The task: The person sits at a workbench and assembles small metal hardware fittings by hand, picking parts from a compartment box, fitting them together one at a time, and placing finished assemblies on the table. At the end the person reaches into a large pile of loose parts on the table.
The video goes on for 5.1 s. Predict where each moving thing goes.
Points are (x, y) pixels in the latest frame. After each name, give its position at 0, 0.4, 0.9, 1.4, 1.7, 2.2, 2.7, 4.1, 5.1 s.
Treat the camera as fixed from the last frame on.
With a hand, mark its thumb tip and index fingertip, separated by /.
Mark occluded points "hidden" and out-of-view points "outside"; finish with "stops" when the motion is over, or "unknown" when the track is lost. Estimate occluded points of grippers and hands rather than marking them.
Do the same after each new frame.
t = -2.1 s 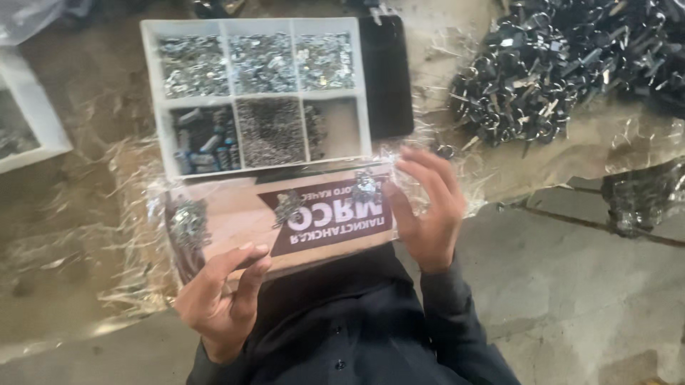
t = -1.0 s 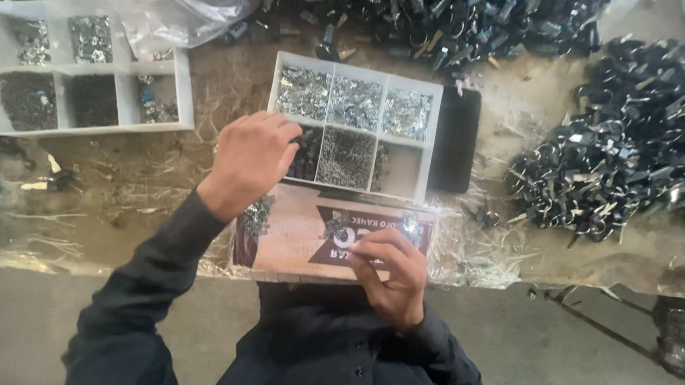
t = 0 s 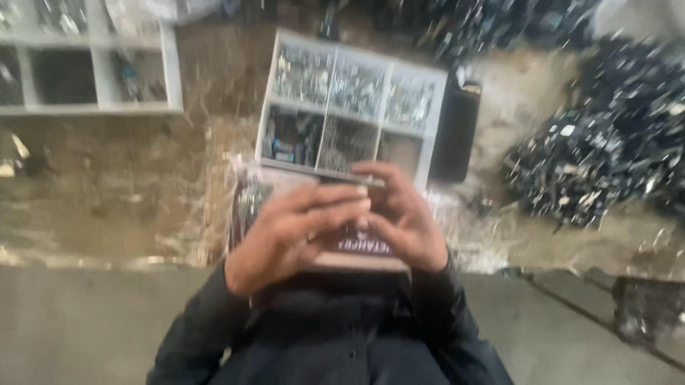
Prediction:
grey lock cylinder with blue end: (323, 155) (332, 138) (332, 106) (324, 83) (324, 75) (316, 73) (314, 71) (288, 40) (277, 36)
left hand: (344, 237)/(358, 206) (330, 153)/(332, 109) (334, 123)/(325, 84) (328, 105)/(314, 59) (328, 97)/(313, 51) (324, 91)/(308, 46) (319, 90)/(302, 44) (298, 67)/(276, 3) (295, 68)/outside
right hand: (360, 224)/(361, 173) (349, 134)/(352, 123) (347, 118)/(351, 104) (351, 99)/(357, 91) (351, 92)/(360, 81) (344, 98)/(355, 83) (344, 101)/(353, 88) (332, 42)/(339, 42) (308, 49)/(310, 51)

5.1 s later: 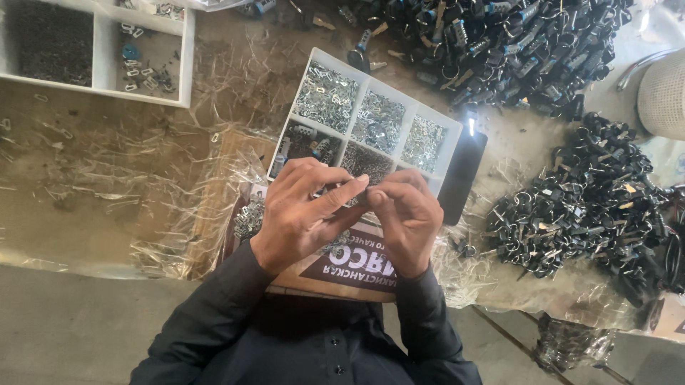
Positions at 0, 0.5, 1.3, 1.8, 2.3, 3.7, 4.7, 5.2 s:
grey lock cylinder with blue end: (362, 196) (361, 198) (363, 195) (365, 194) (364, 192) (367, 194) (372, 205) (357, 219)
left hand: (365, 209)/(367, 179) (360, 206)/(365, 180) (362, 215)/(373, 183) (363, 208)/(362, 177) (360, 206)/(360, 174) (363, 209)/(366, 176) (367, 212)/(374, 189) (360, 234)/(355, 203)
right hand: (372, 192)/(372, 191) (367, 199)/(373, 192) (371, 202)/(380, 198) (383, 183)/(387, 174) (382, 190)/(376, 184) (380, 200)/(378, 195) (377, 211)/(377, 202) (378, 253)/(382, 228)

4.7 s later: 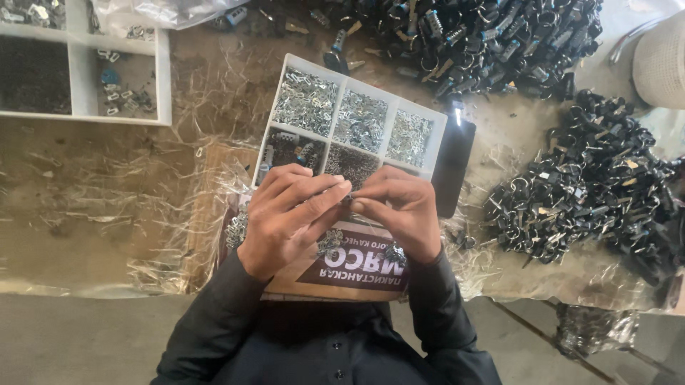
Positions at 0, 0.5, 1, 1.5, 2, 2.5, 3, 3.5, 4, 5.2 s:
grey lock cylinder with blue end: (347, 200) (333, 215) (341, 294) (349, 371) (401, 376) outside outside outside (253, 363) (381, 380)
left hand: (344, 207)/(344, 183) (338, 229)/(328, 199) (372, 362)/(374, 353) (353, 380)/(345, 358) outside/(406, 367) outside/(416, 365) outside/(427, 383) outside/(292, 378) (261, 374)/(235, 348) outside/(382, 365)
right hand: (357, 206)/(356, 197) (354, 246)/(357, 221) (383, 351)/(376, 332) (368, 335)/(414, 308) (409, 352)/(419, 348) outside (419, 378)/outside (316, 339)/(317, 311) (310, 344)/(305, 339) (386, 371)/(397, 378)

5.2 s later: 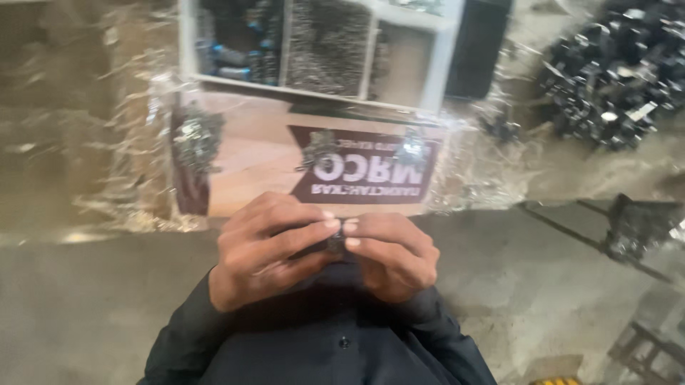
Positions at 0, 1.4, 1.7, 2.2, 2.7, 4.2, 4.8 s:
grey lock cylinder with blue end: (336, 238) (377, 247) (378, 246) (388, 252) (374, 253) (303, 230) (347, 250)
left hand: (332, 252)/(331, 223) (375, 261)/(378, 232) (377, 260)/(380, 232) (380, 263)/(387, 239) (371, 264)/(374, 235) (310, 248)/(293, 216) (346, 263)/(339, 233)
right hand: (349, 236)/(353, 237) (366, 224)/(404, 179) (363, 223)/(403, 171) (397, 244)/(409, 240) (386, 248)/(393, 249) (343, 222)/(356, 195) (361, 247)/(373, 246)

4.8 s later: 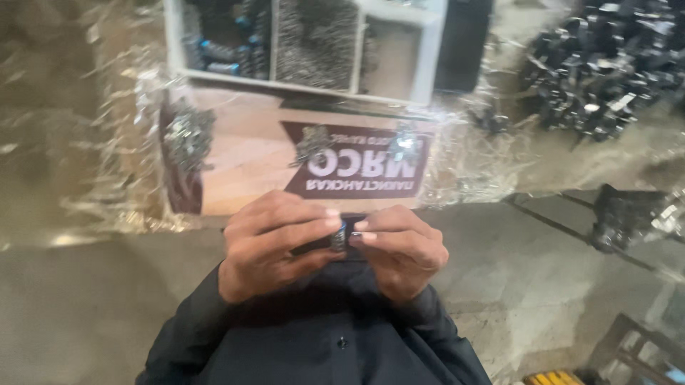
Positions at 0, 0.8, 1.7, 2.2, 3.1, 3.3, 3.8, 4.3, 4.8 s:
grey lock cylinder with blue end: (339, 236) (333, 231) (130, 235) (265, 221) (313, 220) (314, 219) (318, 232) (293, 218) (332, 217)
left hand: (338, 251)/(331, 220) (334, 246)/(328, 213) (168, 248)/(96, 220) (277, 242)/(250, 203) (311, 235)/(306, 199) (315, 234)/(310, 198) (322, 253)/(312, 213) (303, 238)/(281, 191) (333, 237)/(325, 193)
right hand: (353, 235)/(364, 233) (347, 233)/(350, 227) (198, 207)/(188, 152) (309, 227)/(312, 218) (336, 222)/(331, 225) (335, 225)/(328, 223) (332, 215)/(333, 193) (331, 203)/(338, 172) (363, 234)/(374, 225)

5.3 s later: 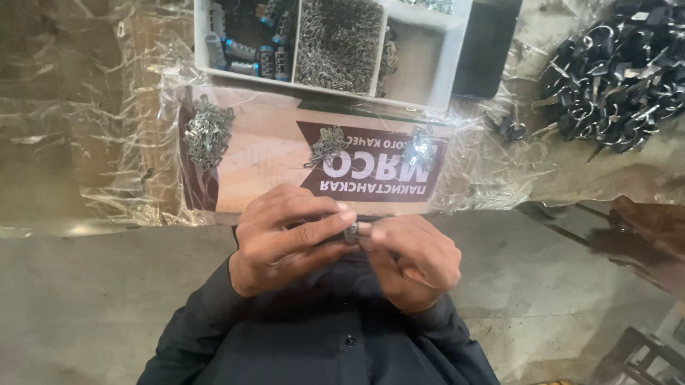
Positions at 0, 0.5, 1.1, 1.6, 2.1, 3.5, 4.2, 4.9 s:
grey lock cylinder with blue end: (351, 232) (376, 218) (403, 203) (403, 208) (391, 215) hidden hidden (483, 222)
black-headed keys on a ring: (507, 128) (507, 128) (507, 128) (487, 127) (441, 222) hidden hidden hidden
black-headed keys on a ring: hidden hidden hidden hidden hidden hidden outside (475, 226)
left hand: (349, 245)/(347, 213) (355, 233)/(375, 213) (391, 214)/(401, 193) (391, 219)/(403, 209) (383, 221)/(392, 204) (305, 190)/(291, 173) (418, 193)/(416, 172) (470, 226)/(493, 209)
right hand: (366, 236)/(379, 228) (423, 205)/(432, 193) (485, 169)/(496, 167) (485, 135)/(511, 117) (442, 230)/(453, 217) (512, 103)/(570, 64) (677, 60)/(683, 63) (481, 219)/(488, 213)

